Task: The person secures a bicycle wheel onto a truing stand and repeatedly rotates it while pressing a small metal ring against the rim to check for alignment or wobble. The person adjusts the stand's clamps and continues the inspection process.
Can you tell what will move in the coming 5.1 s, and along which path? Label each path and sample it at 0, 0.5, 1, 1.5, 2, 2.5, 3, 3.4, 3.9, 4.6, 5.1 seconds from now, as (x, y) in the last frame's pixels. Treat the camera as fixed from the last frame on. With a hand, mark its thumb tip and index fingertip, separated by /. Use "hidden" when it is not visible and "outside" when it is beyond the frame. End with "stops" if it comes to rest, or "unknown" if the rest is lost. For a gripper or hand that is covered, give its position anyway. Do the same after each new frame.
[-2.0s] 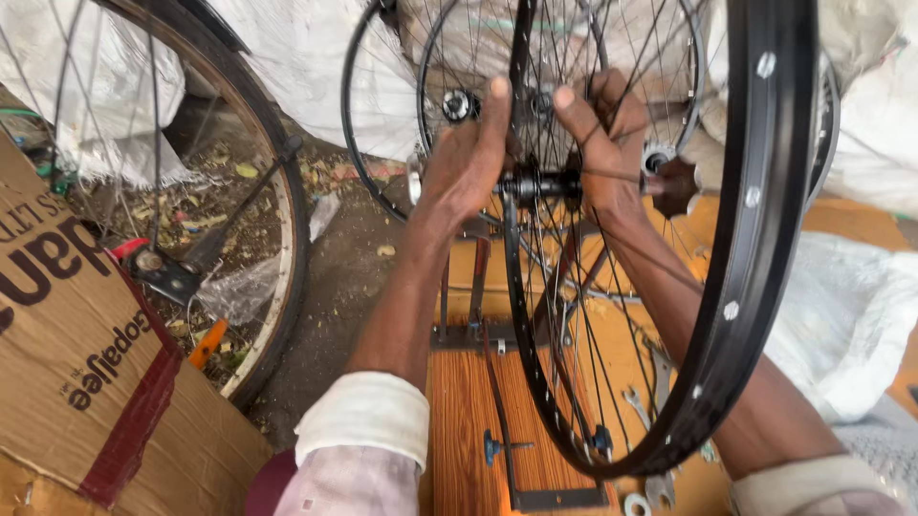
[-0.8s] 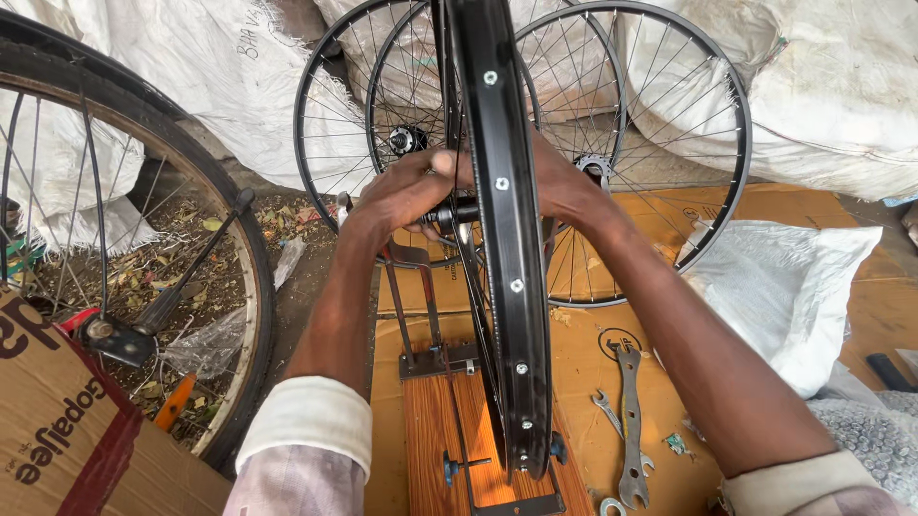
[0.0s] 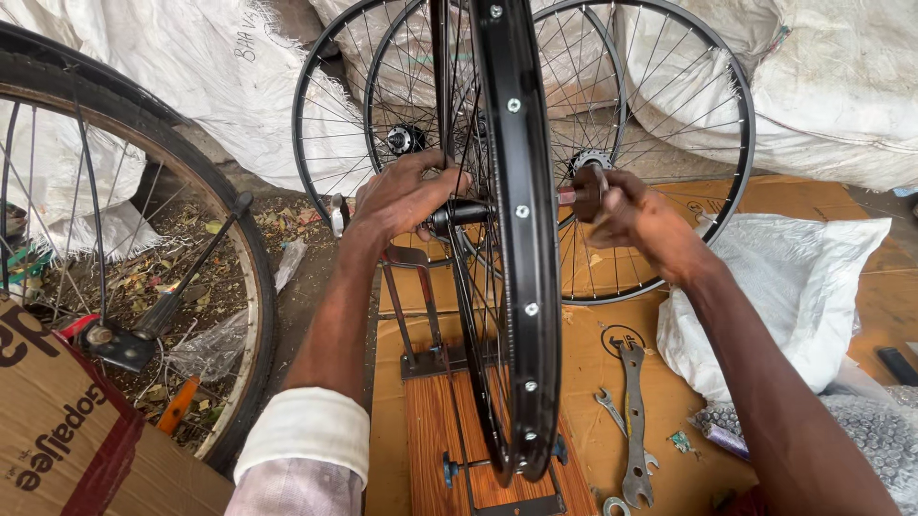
black spoked bicycle wheel: (485, 211) (478, 211) (475, 212) (476, 212) (478, 204) (483, 206) (490, 205) (496, 199) (489, 192) (475, 195) (475, 195)
left hand: (466, 176)/(446, 165) (461, 175)/(446, 166) (452, 179)/(441, 174) (453, 176)/(434, 161) (453, 167)/(434, 152) (452, 166)/(430, 149) (458, 163)/(436, 144) (474, 163)/(446, 141) (495, 230)/(450, 147) (350, 150)/(349, 177) (321, 134)/(337, 173)
right hand: (601, 205)/(594, 167) (633, 161)/(599, 162) (633, 164)/(600, 160) (628, 166)/(598, 167) (628, 164)/(603, 160) (621, 175)/(606, 167) (588, 150)/(578, 201) (581, 181)/(588, 187) (565, 166)/(570, 167) (580, 137)/(577, 157) (569, 143)/(563, 146)

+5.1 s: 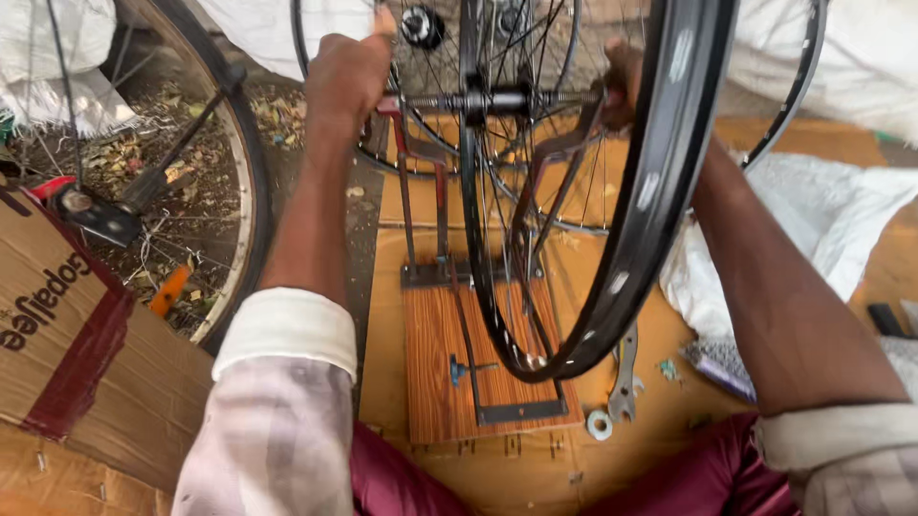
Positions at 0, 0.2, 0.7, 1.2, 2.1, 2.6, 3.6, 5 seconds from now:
truing stand with wooden base: (468, 287) (472, 286) (471, 287) (468, 282) (468, 288) (468, 280) (464, 274) (468, 267)
left hand: (356, 15)/(369, 63) (367, 53)/(372, 82) (366, 21)/(367, 80) (355, 13)/(375, 86) (369, 47)/(351, 65) (373, 2)/(386, 77) (366, 34)/(361, 87) (382, 51)/(380, 96)
right hand: (620, 56)/(611, 60) (613, 69)/(600, 58) (623, 37)/(606, 37) (609, 63)/(606, 57) (614, 43)/(617, 52) (626, 35)/(609, 81) (608, 34)/(588, 73) (613, 45)/(602, 84)

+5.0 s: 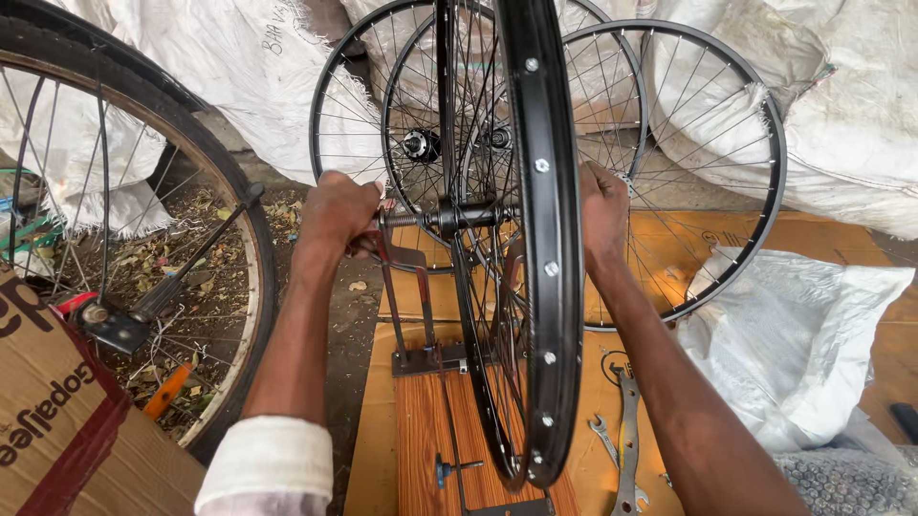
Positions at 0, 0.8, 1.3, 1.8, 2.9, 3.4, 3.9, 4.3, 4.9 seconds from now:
truing stand with wooden base: (456, 373) (438, 377) (432, 374) (431, 375) (444, 378) (436, 383) (433, 383) stops
left hand: (377, 181)/(375, 217) (332, 189)/(332, 222) (322, 166)/(338, 191) (344, 167)/(344, 204) (367, 411)/(416, 400) (419, 447)/(429, 448) (422, 450)/(424, 441) (391, 446)/(429, 459) (383, 454)/(403, 465)
right hand: (584, 169)/(579, 200) (555, 159)/(538, 185) (553, 161)/(540, 191) (563, 166)/(559, 202) (557, 158)/(555, 181) (562, 169)/(555, 178) (563, 161)/(553, 158) (584, 190)/(582, 183) (537, 424)/(531, 419)

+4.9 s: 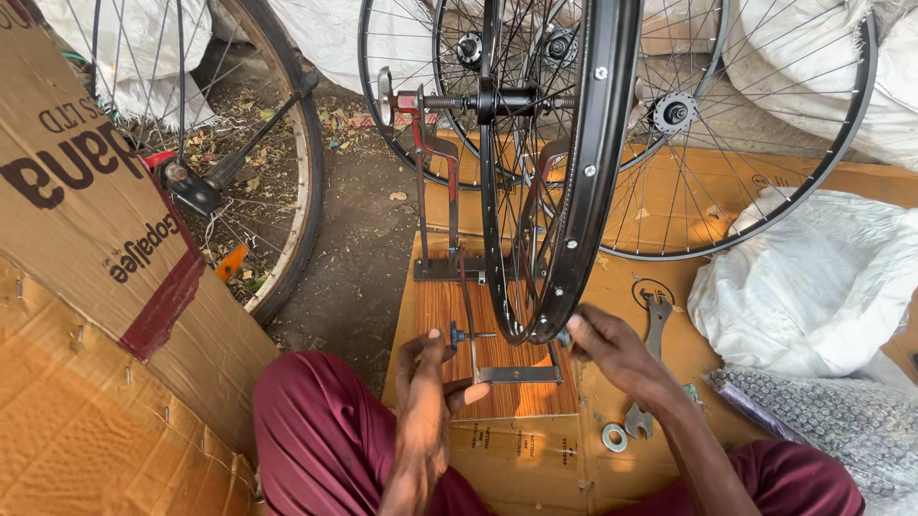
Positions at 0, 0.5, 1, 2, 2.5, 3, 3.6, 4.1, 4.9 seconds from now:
small metal ring: (614, 437) (614, 437) (614, 437) (614, 437) (614, 437) (614, 437) (610, 437) (608, 437) (598, 461)
truing stand with wooden base: (476, 284) (484, 270) (488, 271) (481, 287) (479, 274) (473, 266) (504, 273) (521, 381) (521, 381)
left hand: (427, 331)/(441, 347) (433, 332)/(456, 349) (435, 328)/(448, 348) (432, 335)/(434, 336) (461, 339)/(459, 334) (469, 329)/(462, 330) (460, 321)/(434, 302) (551, 216)/(563, 201) (432, 294)/(475, 287)
right hand: (570, 323)/(562, 321) (567, 343)/(561, 322) (558, 347)/(554, 320) (567, 344)/(558, 325) (529, 391)/(535, 317) (536, 374)/(528, 319) (535, 388)/(566, 304) (608, 465)/(602, 420) (586, 462)/(584, 429)

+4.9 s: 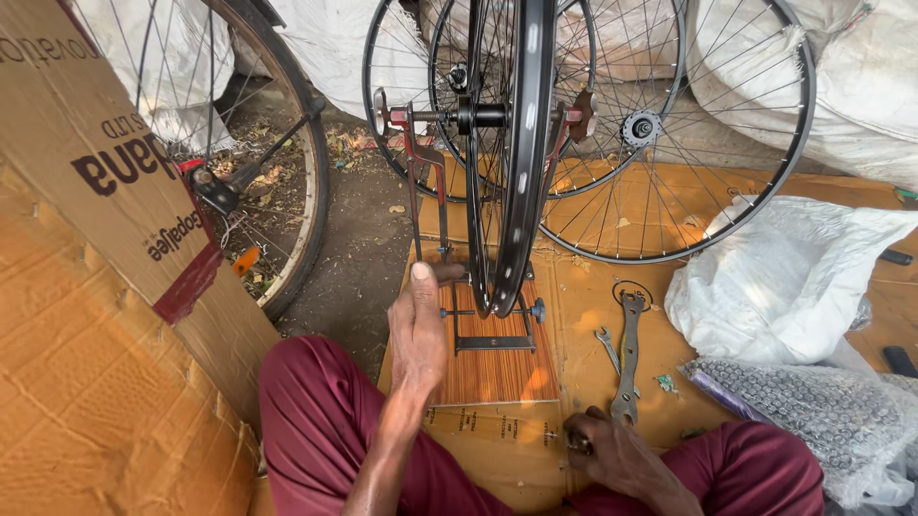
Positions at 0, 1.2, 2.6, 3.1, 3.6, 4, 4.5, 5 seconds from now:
black spoked bicycle wheel: (502, 116) (502, 116) (519, 266) (504, 124) stops
small metal ring: (578, 443) hidden (550, 466) (551, 476) (556, 465) (563, 434) (572, 392) (581, 347)
truing stand with wooden base: (468, 290) (468, 290) (468, 290) (468, 290) (468, 290) (443, 244) (442, 255) (463, 319)
left hand: (415, 268)/(457, 271) (471, 494)/(450, 494) (526, 129)/(513, 87) (412, 287)/(427, 293) (412, 280)/(439, 317) (410, 287)/(441, 325) (404, 286)/(434, 318) (400, 276)/(430, 293)
right hand: (569, 445)/(566, 414) outside (546, 440)/(541, 459) (544, 442)/(541, 471) (550, 434)/(545, 430) (565, 320)/(553, 324) (555, 319)/(549, 309) (558, 331)/(561, 307)

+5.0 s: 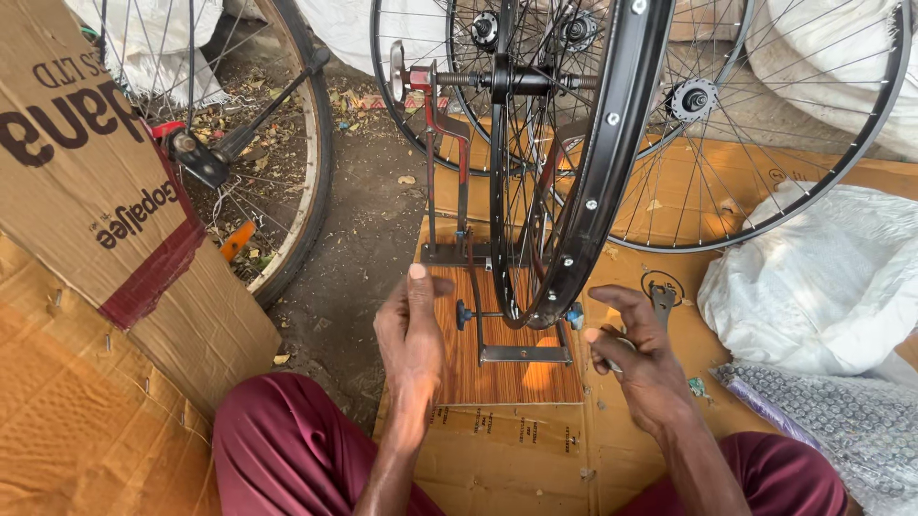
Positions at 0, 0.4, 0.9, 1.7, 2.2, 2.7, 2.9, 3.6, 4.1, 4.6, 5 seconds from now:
black spoked bicycle wheel: (548, 83) (578, 258) (547, 87) (546, 88) (548, 80) (548, 85) (553, 86) (552, 82) (561, 82) (564, 75) (549, 77)
small metal ring: (617, 355) (573, 394) (567, 418) (560, 421) (550, 429) (546, 429) (553, 418) (584, 369) (618, 317) (609, 303) (619, 248)
left hand: (416, 270)/(447, 286) (645, 101)/(611, 9) (458, 227)/(496, 255) (637, 173)/(560, 206) (611, 153)/(610, 117) (573, 274)/(535, 299) (583, 276)/(544, 309) (601, 178)/(569, 192) (581, 206)/(561, 213) (571, 220)/(544, 201) (530, 329)/(512, 301)
right hand: (589, 334)/(592, 306) (582, 397)/(575, 375) (573, 411)/(564, 409) (567, 411)/(564, 420) (555, 417)/(556, 425) (552, 415)/(554, 430) (550, 418)/(555, 432) (558, 415)/(558, 422) (602, 340)/(654, 294) (597, 325)/(651, 268) (606, 281)/(643, 216)

